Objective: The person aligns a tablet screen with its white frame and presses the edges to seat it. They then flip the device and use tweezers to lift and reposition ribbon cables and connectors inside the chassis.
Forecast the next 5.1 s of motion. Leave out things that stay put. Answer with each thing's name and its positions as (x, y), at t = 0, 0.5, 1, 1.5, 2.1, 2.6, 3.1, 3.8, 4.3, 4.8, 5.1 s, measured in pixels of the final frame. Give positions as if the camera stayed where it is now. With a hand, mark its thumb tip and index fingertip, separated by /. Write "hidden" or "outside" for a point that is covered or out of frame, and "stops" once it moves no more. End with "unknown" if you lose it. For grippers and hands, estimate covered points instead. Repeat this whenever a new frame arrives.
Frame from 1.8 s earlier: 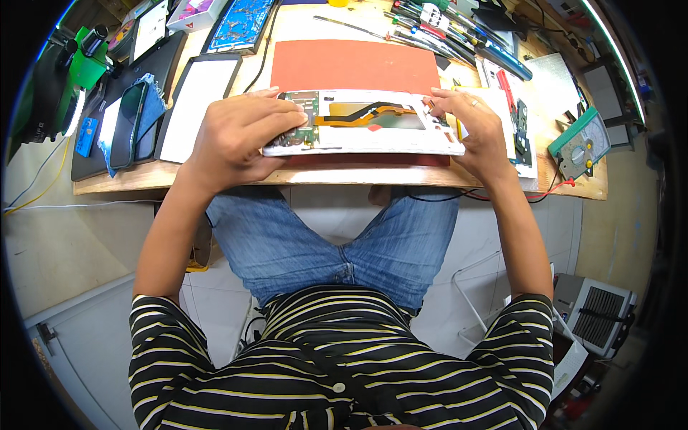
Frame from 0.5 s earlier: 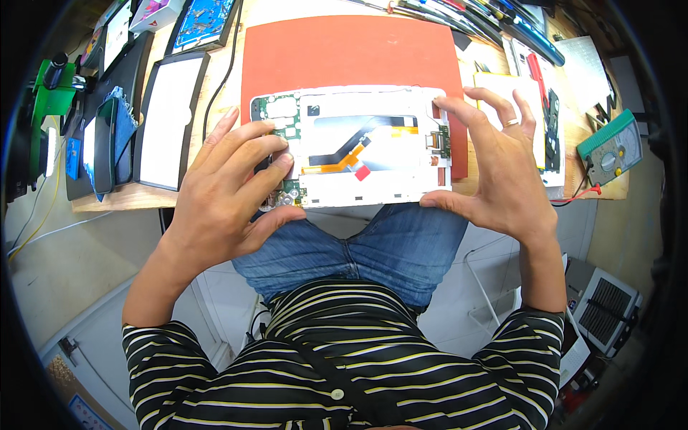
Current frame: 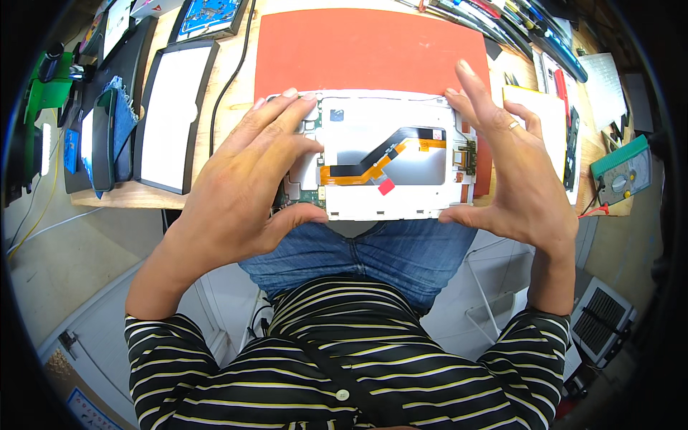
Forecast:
opened white tablet chassis: (372, 155) (382, 155) (379, 151) (389, 151) (384, 150) stops
orange ribbon cable: (382, 164) (382, 164) (382, 164) (385, 144) (385, 141) (393, 139) stops
left hand: (317, 221)/(313, 146) (315, 222)/(336, 108) (392, 213)/(436, 99) (393, 221)/(437, 146) (395, 214)/(439, 155) (394, 209)/(448, 155) (398, 208)/(452, 158) (395, 207)/(451, 156) (389, 204)/(453, 156) stops
right hand: (454, 220)/(458, 71) (437, 227)/(482, 84) (439, 205)/(477, 80) (447, 213)/(504, 101) (498, 182)/(501, 168) (468, 152)/(476, 156) (473, 150)/(478, 153) (483, 161)/(483, 146) (481, 164)/(482, 145) (483, 166)/(484, 147) (484, 171)/(486, 150)

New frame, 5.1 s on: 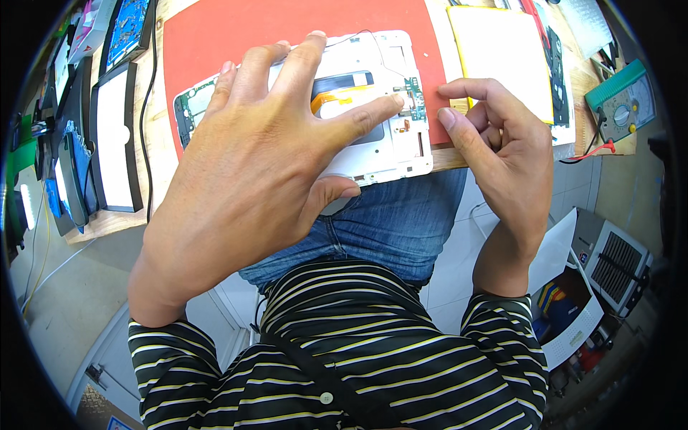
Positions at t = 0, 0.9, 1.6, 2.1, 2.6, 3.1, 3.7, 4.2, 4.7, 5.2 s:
left hand: (334, 178)/(393, 107) (347, 183)/(381, 110) (351, 189)/(384, 109) (348, 188)/(385, 107) (347, 187)/(386, 107) (344, 187)/(387, 108) (337, 186)/(387, 108) (328, 176)/(389, 107) (333, 178)/(410, 111) (322, 175)/(390, 105)
right hand: (448, 115)/(446, 90) (444, 152)/(418, 123) (423, 152)/(402, 101) (425, 158)/(406, 109) (423, 154)/(407, 106) (418, 164)/(401, 103) (439, 153)/(430, 103) (431, 164)/(419, 119) (439, 158)/(432, 103) (427, 156)/(418, 95)

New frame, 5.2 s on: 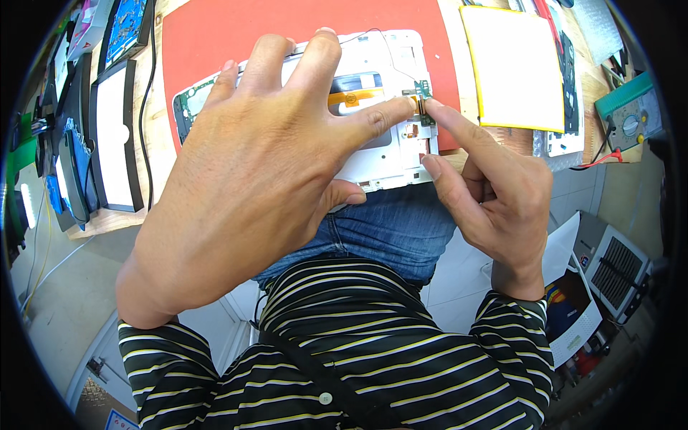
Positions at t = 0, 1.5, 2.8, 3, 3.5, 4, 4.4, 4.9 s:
orange ribbon cable: (333, 100) (327, 101) (368, 94) stops
left hand: (325, 177)/(397, 107) (339, 182)/(399, 110) (353, 175)/(339, 87) (357, 173)/(343, 90) (353, 165)/(353, 46) (336, 164)/(346, 38) (330, 171)/(346, 43) (335, 174)/(323, 27)
right hand: (433, 160)/(426, 98) (434, 163)/(422, 111) (445, 96)/(445, 80) (423, 58)/(423, 40) (438, 64)/(444, 59) (421, 73)/(423, 59) (410, 65)/(422, 63) (406, 64)/(418, 60)

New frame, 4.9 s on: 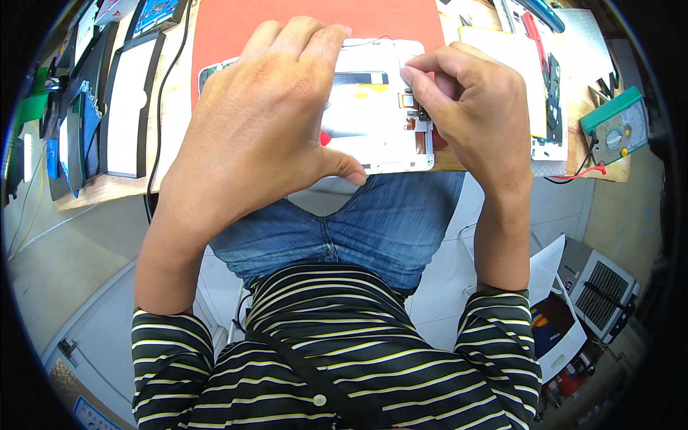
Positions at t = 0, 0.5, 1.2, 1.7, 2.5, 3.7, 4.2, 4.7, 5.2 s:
left hand: (338, 164)/(346, 31) (339, 166)/(344, 51) (341, 165)/(358, 52) (339, 162)/(367, 49) (346, 154)/(354, 43) (369, 139)/(390, 24) (356, 155)/(369, 24) (350, 157)/(367, 26) (353, 159)/(364, 44)
right hand: (411, 71)/(420, 70) (414, 74)/(428, 77) (420, 70)/(425, 59) (426, 53)/(436, 52) (400, 52)/(411, 60) (406, 68)/(412, 72) (431, 88)/(430, 81) (417, 89)/(424, 83) (442, 97)/(426, 79)

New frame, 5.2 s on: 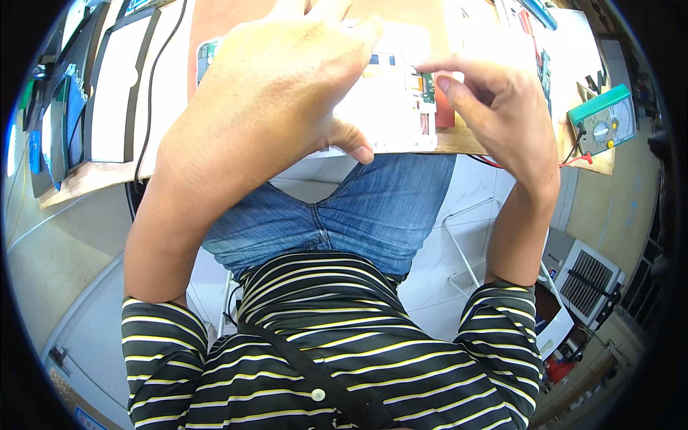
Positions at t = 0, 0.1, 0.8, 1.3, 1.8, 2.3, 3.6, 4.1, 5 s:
left hand: (356, 139)/(374, 26) (357, 141)/(371, 28) (367, 137)/(368, 30) (364, 133)/(366, 35) (362, 133)/(376, 39) (352, 136)/(383, 45) (346, 139)/(380, 53) (349, 141)/(370, 60) (352, 150)/(368, 44)
right hand: (443, 83)/(427, 65) (446, 85)/(425, 63) (426, 91)/(410, 66) (423, 93)/(399, 61) (441, 89)/(421, 64) (426, 96)/(411, 69) (428, 62)/(405, 34) (409, 55)/(386, 30) (227, 394)/(212, 377)

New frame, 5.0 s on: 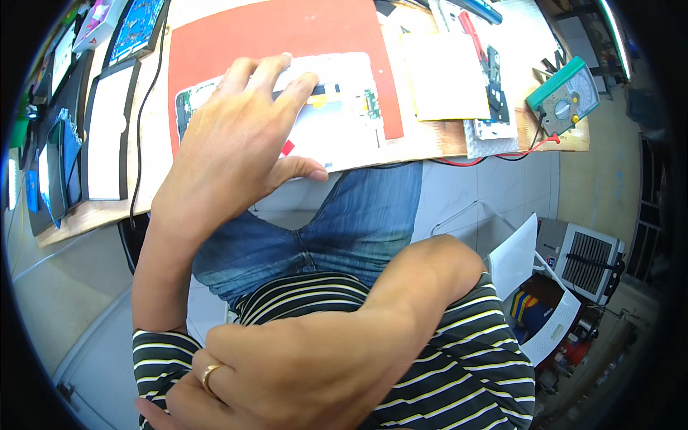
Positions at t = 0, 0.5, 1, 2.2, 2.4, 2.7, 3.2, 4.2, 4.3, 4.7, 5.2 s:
opened white tablet chassis: (282, 120) (283, 121) (282, 122) (276, 123) (277, 121) (279, 123) (261, 130) (255, 128) (255, 127) (247, 130) (245, 130)
orange ribbon cable: (315, 100) (315, 100) (315, 100) (315, 100) (315, 100) (315, 100) (315, 100) (315, 100) (297, 127) (301, 114) (290, 129)
left hand: (315, 173)/(316, 77) (301, 167)/(330, 85) (307, 167)/(346, 88) (329, 161)/(317, 31) (330, 162)/(312, 33) (223, 192)/(193, 48) (221, 211)/(201, 79) (215, 188)/(220, 112) (215, 189)/(220, 117) (217, 195)/(219, 127) (217, 205)/(228, 153)
right hand: (222, 396)/(206, 380) (219, 386)/(204, 370) (401, 154)/(375, 109) (366, 160)/(339, 35) (369, 156)/(337, 36) (367, 174)/(322, 30) (373, 180)/(326, 40) (291, 144)/(255, 114) (287, 146)/(261, 121) (278, 143)/(255, 117) (290, 145)/(258, 125)

